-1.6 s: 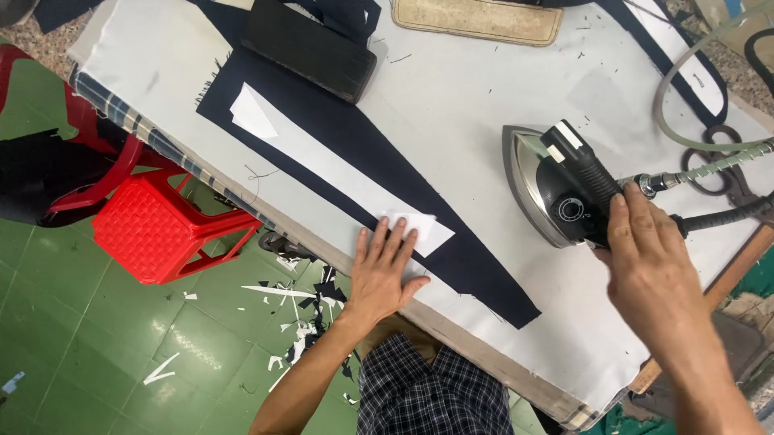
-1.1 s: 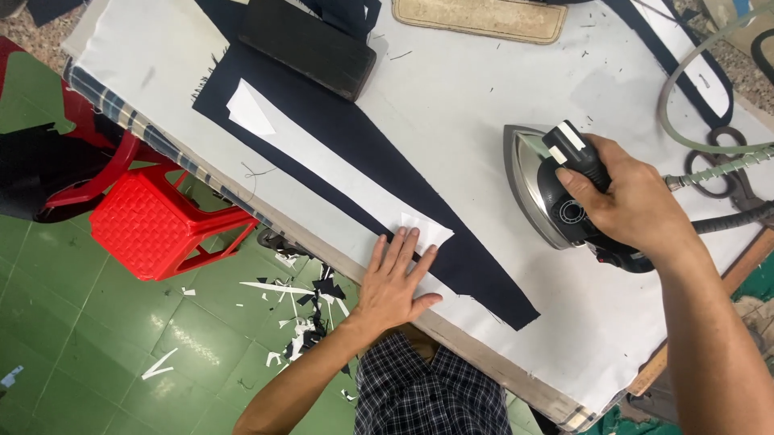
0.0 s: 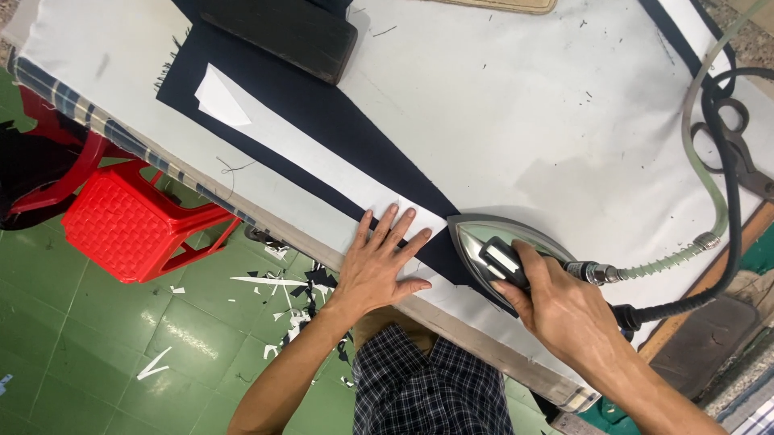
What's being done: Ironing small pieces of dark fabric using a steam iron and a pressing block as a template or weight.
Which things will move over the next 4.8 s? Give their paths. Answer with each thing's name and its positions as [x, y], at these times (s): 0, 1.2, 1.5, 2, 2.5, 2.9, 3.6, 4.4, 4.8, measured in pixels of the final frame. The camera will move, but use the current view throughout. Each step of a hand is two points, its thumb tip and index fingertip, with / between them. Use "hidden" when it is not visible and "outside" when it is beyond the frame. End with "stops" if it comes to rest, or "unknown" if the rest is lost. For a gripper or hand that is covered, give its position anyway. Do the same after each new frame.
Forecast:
steam iron with black handle: [508, 261] [497, 260] [499, 258] [501, 260] [560, 202] [564, 195] [564, 195] [564, 195] [536, 209]
left hand: [432, 288]/[431, 227] [432, 279]/[429, 228] [434, 281]/[425, 227] [436, 278]/[428, 225] [434, 290]/[423, 229] [433, 292]/[426, 231] [422, 273]/[400, 226] [404, 261]/[388, 218] [421, 272]/[412, 218]
right hand: [501, 288]/[518, 242] [488, 286]/[511, 256] [492, 283]/[511, 254] [495, 282]/[515, 254] [556, 182]/[599, 142] [616, 259]/[608, 217] [592, 227]/[619, 167] [560, 245]/[620, 186] [535, 223]/[548, 168]

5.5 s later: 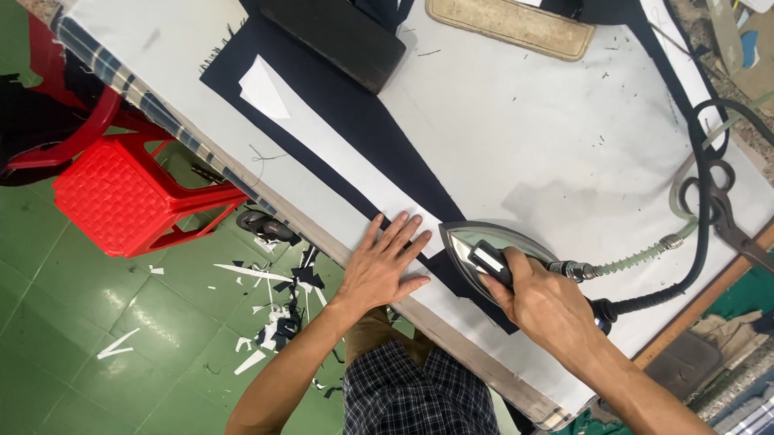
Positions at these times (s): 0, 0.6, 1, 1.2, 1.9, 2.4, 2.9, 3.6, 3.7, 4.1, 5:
steam iron with black handle: [496, 262] [510, 271] [562, 267] [563, 263] [531, 275] [514, 276] [516, 274] [518, 274] [517, 275] [517, 277] [540, 283]
left hand: [434, 280]/[432, 232] [436, 280]/[434, 235] [434, 279]/[435, 231] [435, 284]/[436, 233] [447, 290]/[449, 238] [447, 286]/[448, 240] [438, 266]/[429, 220] [444, 278]/[440, 236] [445, 279]/[441, 237] [450, 285]/[445, 241] [471, 282]/[464, 239]
right hand: [485, 286]/[508, 259] [504, 290]/[521, 266] [572, 273]/[593, 250] [571, 271]/[597, 244] [530, 294]/[544, 257] [506, 298]/[525, 270] [508, 295]/[526, 276] [507, 295]/[527, 275] [507, 294]/[526, 275] [506, 294]/[526, 276] [538, 297]/[560, 279]

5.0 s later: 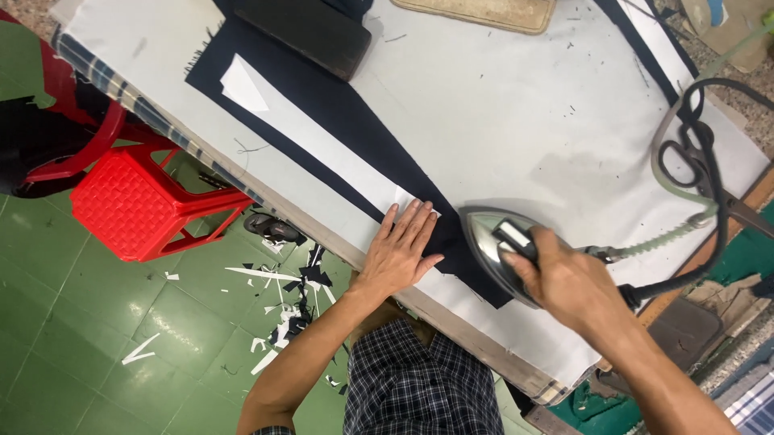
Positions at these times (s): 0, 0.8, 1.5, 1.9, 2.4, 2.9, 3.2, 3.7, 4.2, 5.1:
steam iron with black handle: [510, 250] [546, 240] [538, 239] [505, 227] [440, 214] [395, 193] [387, 189] [395, 189] [404, 200] [398, 208]
dark rectangular pressing block: [302, 29] [302, 29] [302, 29] [302, 29] [302, 29] [302, 29] [302, 29] [303, 28] [275, 124] [200, 128]
left hand: [448, 255]/[437, 214] [414, 245]/[395, 199] [408, 247]/[399, 200] [409, 246]/[398, 200] [405, 243]/[395, 200] [382, 245]/[369, 205] [301, 125]/[280, 87] [312, 68]/[336, 6] [313, 136]/[292, 97] [197, 432]/[318, 408]
right hand: [506, 262]/[530, 245] [557, 294]/[596, 249] [550, 247]/[559, 217] [512, 239]/[528, 203] [434, 230]/[451, 196] [388, 212]/[400, 175] [374, 209]/[387, 173] [385, 206]/[395, 171] [387, 206]/[401, 177] [385, 207]/[405, 189]

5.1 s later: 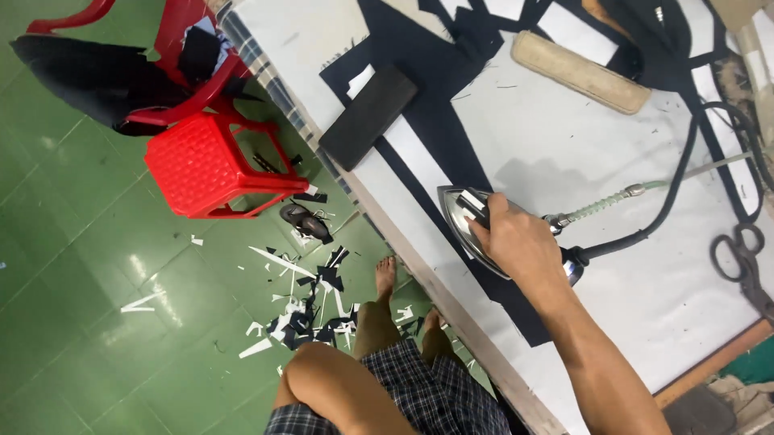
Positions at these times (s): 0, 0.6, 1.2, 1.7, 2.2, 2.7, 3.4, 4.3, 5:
dark rectangular pressing block: [369, 117] [369, 117] [368, 113] [399, 143] [384, 128] [382, 129] [384, 128] [386, 127] [390, 124]
left hand: [357, 352]/[441, 365] outside [395, 124]/[364, 87] [417, 159]/[419, 125] [410, 145]/[401, 109] stops

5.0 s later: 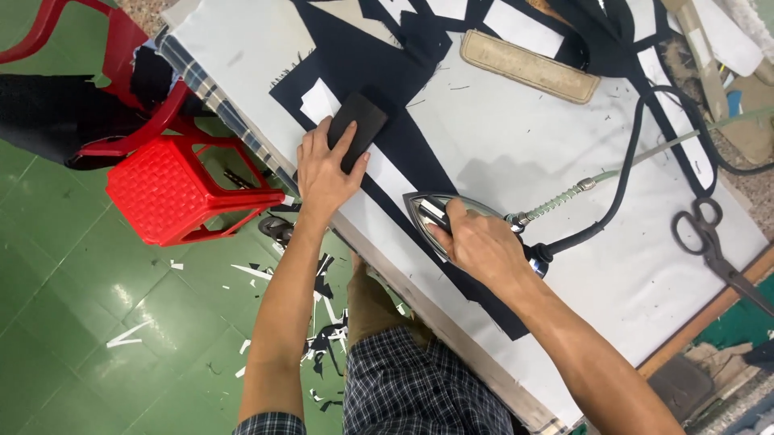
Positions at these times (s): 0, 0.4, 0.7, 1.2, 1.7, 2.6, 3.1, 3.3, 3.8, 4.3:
steam iron with black handle: [452, 226] [463, 236] [454, 224] [444, 212] [445, 214] [444, 213] [447, 213] [446, 215] [446, 216] [535, 250]
dark rectangular pressing block: [345, 141] [341, 138] [311, 106] [300, 99] [300, 93] [334, 128] [335, 130] [334, 130] [333, 131] [424, 228]
left hand: [366, 154]/[354, 125] [361, 154]/[356, 121] [328, 128]/[323, 92] [318, 119]/[305, 78] [319, 120]/[303, 77] [354, 150]/[349, 111] [357, 152]/[351, 113] [356, 154]/[352, 114] [355, 153]/[352, 114] [437, 251]/[454, 222]
right hand: [435, 231]/[458, 223] [444, 244]/[470, 233] [436, 229]/[462, 219] [429, 220]/[453, 212] [434, 226]/[454, 212] [425, 218]/[453, 213] [424, 220]/[452, 216] [426, 216]/[451, 213] [426, 218]/[451, 214] [523, 250]/[553, 246]

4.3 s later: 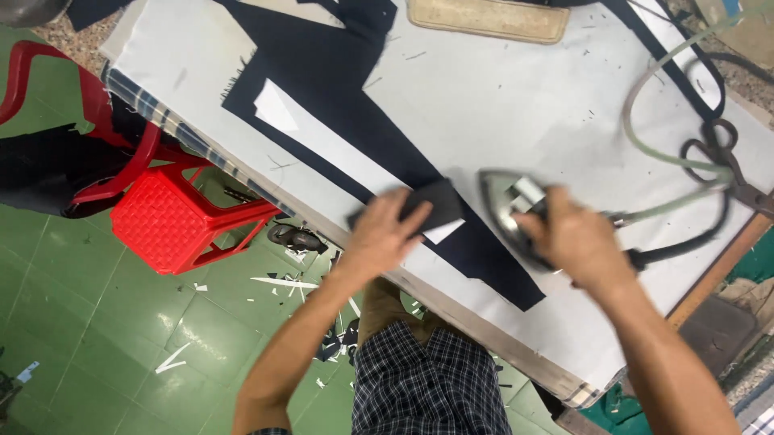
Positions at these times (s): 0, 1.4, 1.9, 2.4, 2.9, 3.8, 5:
steam iron with black handle: [526, 217] [543, 155] [545, 155] [547, 156] [547, 156] [556, 185] [559, 188]
dark rectangular pressing block: [406, 215] [444, 219] stops
left hand: [426, 237]/[435, 204] [461, 240]/[465, 208] [461, 242]/[465, 209] [462, 241]/[466, 209] [461, 241]/[465, 210] [462, 241]/[466, 209] [454, 242]/[466, 209]
right hand: [512, 220]/[546, 209] [538, 136]/[571, 128] [542, 136]/[572, 128] [543, 135]/[573, 127] [542, 136]/[573, 127] [552, 174]/[579, 157] [554, 179]/[583, 161]

